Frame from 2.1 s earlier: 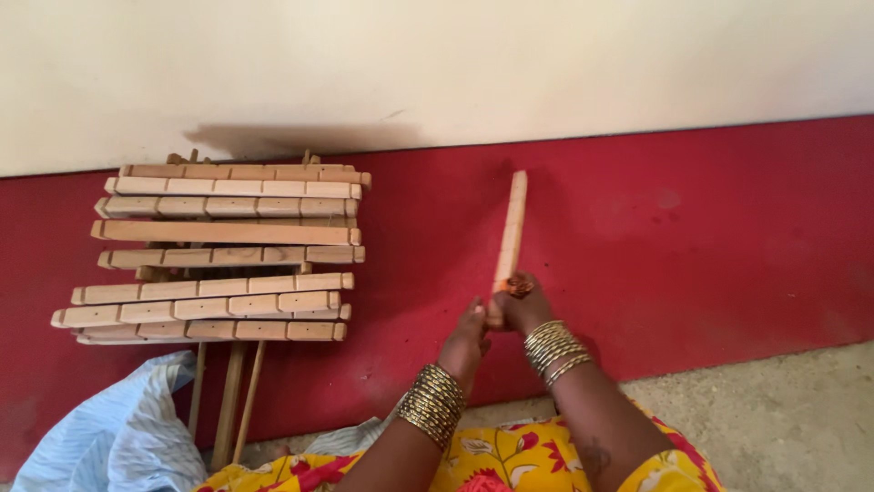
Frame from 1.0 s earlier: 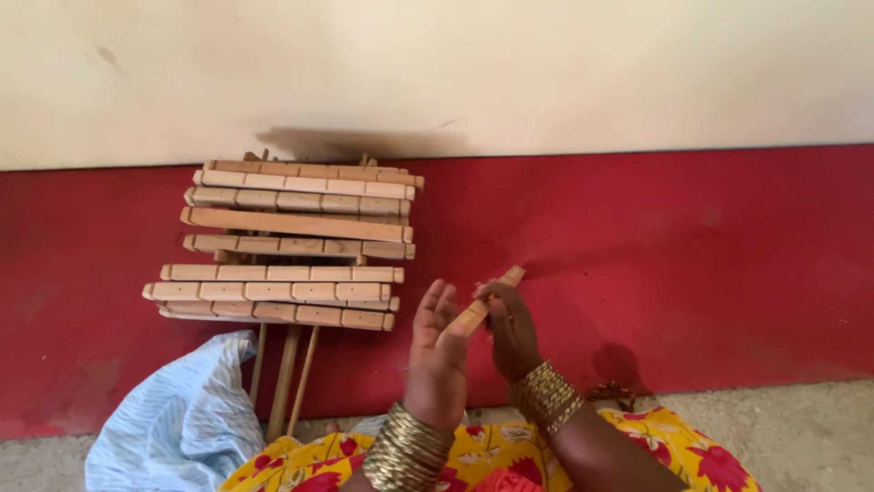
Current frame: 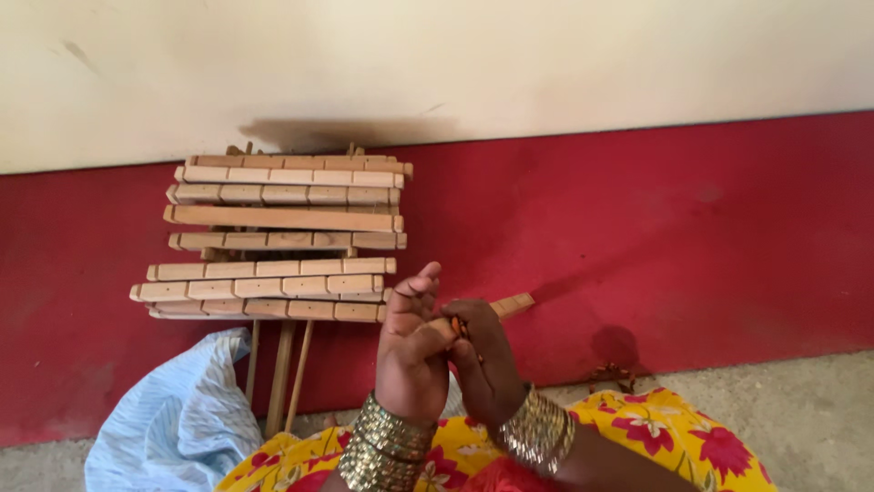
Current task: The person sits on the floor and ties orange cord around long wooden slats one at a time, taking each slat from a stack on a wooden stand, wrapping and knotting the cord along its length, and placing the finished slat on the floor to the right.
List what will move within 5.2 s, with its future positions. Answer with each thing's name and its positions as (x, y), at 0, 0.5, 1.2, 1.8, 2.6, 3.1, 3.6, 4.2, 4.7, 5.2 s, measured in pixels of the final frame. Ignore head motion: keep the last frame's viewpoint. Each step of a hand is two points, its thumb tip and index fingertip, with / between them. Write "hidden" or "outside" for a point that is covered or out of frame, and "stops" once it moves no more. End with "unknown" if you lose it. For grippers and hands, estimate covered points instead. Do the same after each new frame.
grooved wooden slat: (472, 317) (458, 310) (454, 315) (467, 323) (458, 334) (382, 313) (346, 243) (416, 270) (480, 328) (442, 298)
bunch of orange cord: (457, 328) (474, 309) (491, 292) (477, 307) (448, 340) (501, 292) (459, 334) (419, 352) (474, 292) (440, 375)
left hand: (435, 332)/(422, 287) (381, 300)/(384, 300) (349, 303)/(389, 314) (430, 322)/(435, 310) (387, 345)/(416, 333) (208, 324)/(273, 308) (365, 272)/(390, 264) (402, 276)/(433, 292) (460, 311)/(489, 326) (432, 298)/(459, 302)
right hand: (463, 340)/(454, 319) (484, 289)/(472, 290) (500, 281)/(490, 296) (465, 310)/(458, 314) (451, 348)/(440, 322) (509, 266)/(502, 296) (469, 309)/(464, 326) (435, 383)/(408, 357) (477, 288)/(459, 267) (447, 365)/(416, 354)

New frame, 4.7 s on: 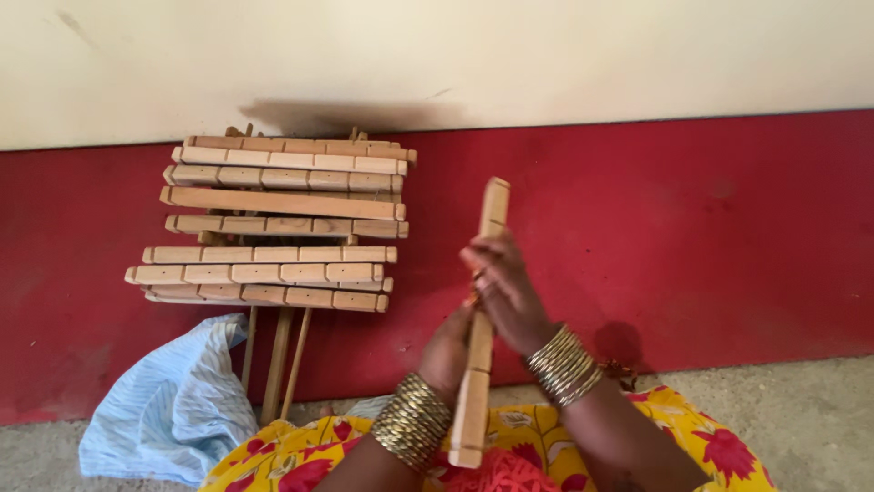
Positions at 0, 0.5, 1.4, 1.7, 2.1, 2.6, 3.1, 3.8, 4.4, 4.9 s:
grooved wooden slat: (481, 321) (443, 290) (461, 303) (461, 312) (455, 312) (450, 312) (473, 320) (473, 313) (466, 280) (482, 275)
bunch of orange cord: (475, 284) (439, 367) (465, 279) (472, 277) (438, 333) (457, 290) (469, 288) (485, 286) (480, 275) (477, 267)
left hand: (461, 303)/(489, 319) (433, 289)/(460, 293) (445, 287)/(472, 286) (453, 296)/(478, 283) (445, 299)/(465, 291) (444, 296)/(459, 303) (458, 306)/(477, 308) (465, 287)/(483, 302) (364, 270)/(411, 267) (370, 289)/(416, 239)
right hand: (478, 280)/(461, 259) (446, 357)/(415, 345) (475, 284)/(455, 285) (488, 279)/(470, 258) (453, 334)/(431, 315) (471, 289)/(458, 282) (538, 246)/(527, 255) (493, 281)/(493, 283) (523, 252)/(525, 270) (489, 261)/(483, 266)

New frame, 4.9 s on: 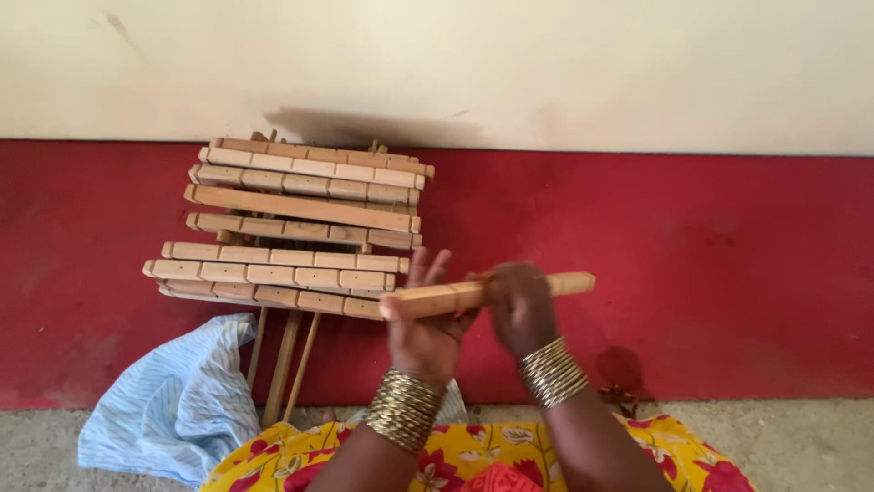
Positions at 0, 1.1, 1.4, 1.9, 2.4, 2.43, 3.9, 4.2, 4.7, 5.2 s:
grooved wooden slat: (489, 292) (383, 259) (357, 242) (464, 279) (526, 341) (527, 342) (494, 309) (523, 330) (462, 302) (504, 329)
bunch of orange cord: (483, 284) hidden hidden (487, 318) (540, 258) (544, 258) (473, 299) (535, 250) (453, 301) (544, 242)
left hand: (380, 298)/(426, 253) (371, 260)/(409, 253) (378, 256)/(397, 251) (448, 269)/(464, 265) (509, 318)/(534, 336) (512, 319)/(536, 337) (481, 295)/(496, 290) (517, 315)/(527, 308) (434, 271)/(476, 284) (517, 334)/(518, 310)
right hand: (497, 279)/(490, 284) (474, 295)/(475, 277) (474, 301)/(474, 288) (479, 341)/(479, 306) (543, 262)/(534, 242) (546, 259)/(539, 239) (485, 299)/(474, 277) (546, 257)/(551, 227) (459, 316)/(447, 291) (544, 257)/(536, 241)

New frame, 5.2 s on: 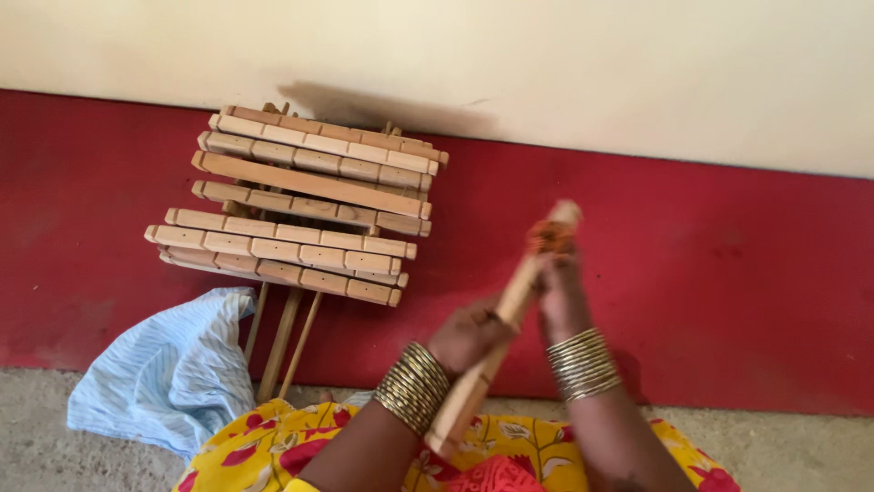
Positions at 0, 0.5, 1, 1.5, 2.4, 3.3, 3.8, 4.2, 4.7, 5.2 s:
grooved wooden slat: (503, 324) (449, 275) (471, 279) (503, 312) (499, 271) (448, 279) (438, 283) (404, 267) (419, 268) (375, 260)
bunch of orange cord: (550, 239) (442, 334) (475, 290) (492, 289) (491, 322) (500, 281) (442, 298) (449, 296) (450, 285) (465, 312)
left hand: (516, 329)/(518, 306) (448, 263)/(459, 263) (466, 284)/(475, 286) (491, 297)/(512, 303) (484, 283)/(509, 292) (436, 252)/(456, 263) (399, 258)/(423, 251) (352, 249)/(387, 238) (369, 255)/(403, 243) (305, 240)/(350, 230)
right hand: (549, 255)/(542, 238) (448, 324)/(445, 298) (482, 298)/(477, 267) (507, 278)/(504, 263) (507, 310)/(485, 305) (514, 275)/(505, 274) (451, 313)/(452, 280) (457, 314)/(457, 289) (459, 300)/(464, 263) (460, 322)/(463, 297)

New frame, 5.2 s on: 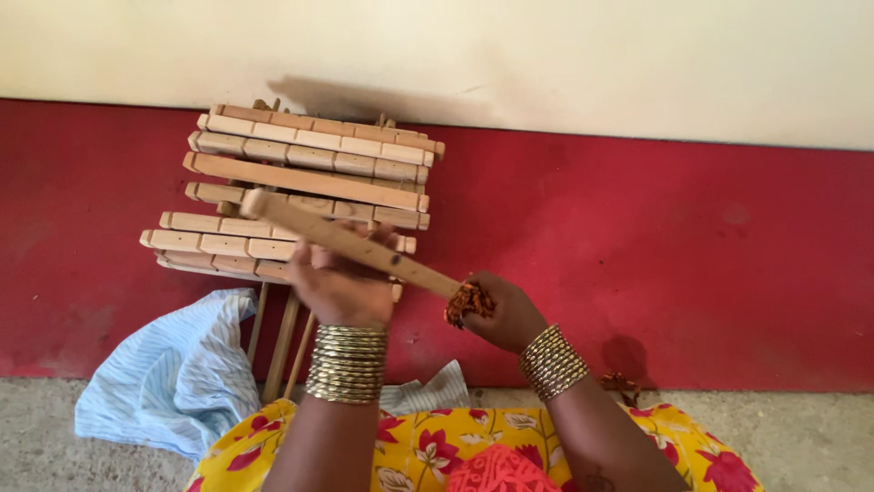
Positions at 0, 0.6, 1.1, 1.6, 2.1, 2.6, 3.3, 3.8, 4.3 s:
grooved wooden slat: (376, 256) (350, 226) (455, 270) (535, 337) (530, 354) (443, 271) (682, 273) (660, 290) (680, 306)
bunch of orange cord: (468, 303) (452, 312) (486, 275) (629, 247) (625, 250) (449, 288) (681, 305) (654, 317) (530, 298)
left hand: (303, 238)/(348, 226) (370, 226)/(368, 223) (460, 264)/(459, 264) (535, 375)/(539, 323) (510, 379)/(539, 348) (418, 260)/(462, 276) (665, 304)/(670, 307) (671, 315)/(672, 309) (520, 313)/(500, 294)
right hand: (464, 314)/(466, 288) (440, 333)/(446, 302) (490, 283)/(499, 258) (595, 239)/(642, 219) (648, 226)/(627, 234) (438, 289)/(438, 269) (661, 304)/(668, 279) (647, 313)/(655, 295) (524, 303)/(516, 273)

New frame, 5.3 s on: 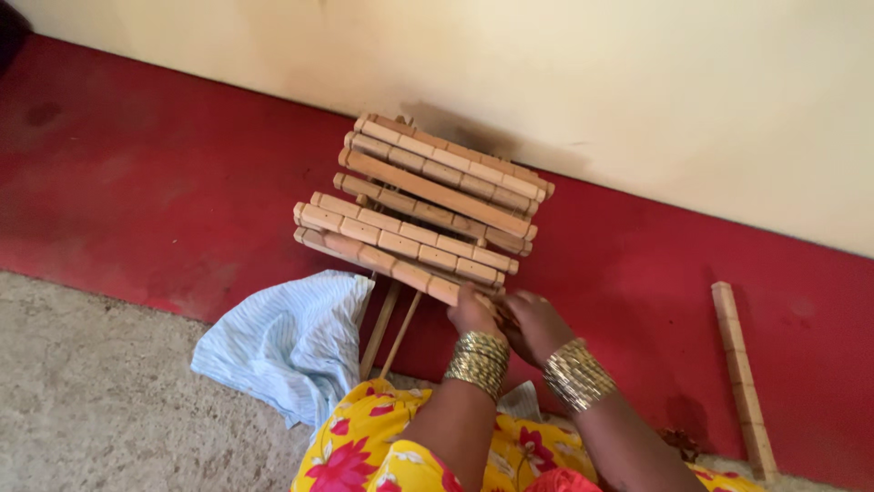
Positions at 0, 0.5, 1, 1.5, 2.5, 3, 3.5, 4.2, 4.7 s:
grooved wooden slat: (403, 272) (542, 282) (611, 336) (585, 300) (622, 341) (657, 385) (627, 325) (657, 367) (608, 272)
bunch of orange cord: (504, 316) (605, 384) (562, 327) (530, 345) (605, 312) (733, 341) (605, 329) (683, 325) (569, 333)
left hand: (470, 282)/(474, 289) (579, 343)/(569, 337) (566, 384)/(574, 376) (531, 319)/(555, 320) (568, 389)/(579, 367) (568, 411)/(592, 414) (559, 373)/(555, 376) (584, 409)/(574, 411) (572, 349)/(540, 331)
right hand: (500, 325)/(496, 301) (597, 391)/(586, 356) (581, 351)/(566, 336) (539, 366)/(534, 330) (601, 324)/(589, 314) (751, 338)/(723, 328) (591, 324)/(585, 327) (685, 319)/(674, 326) (541, 340)/(558, 324)

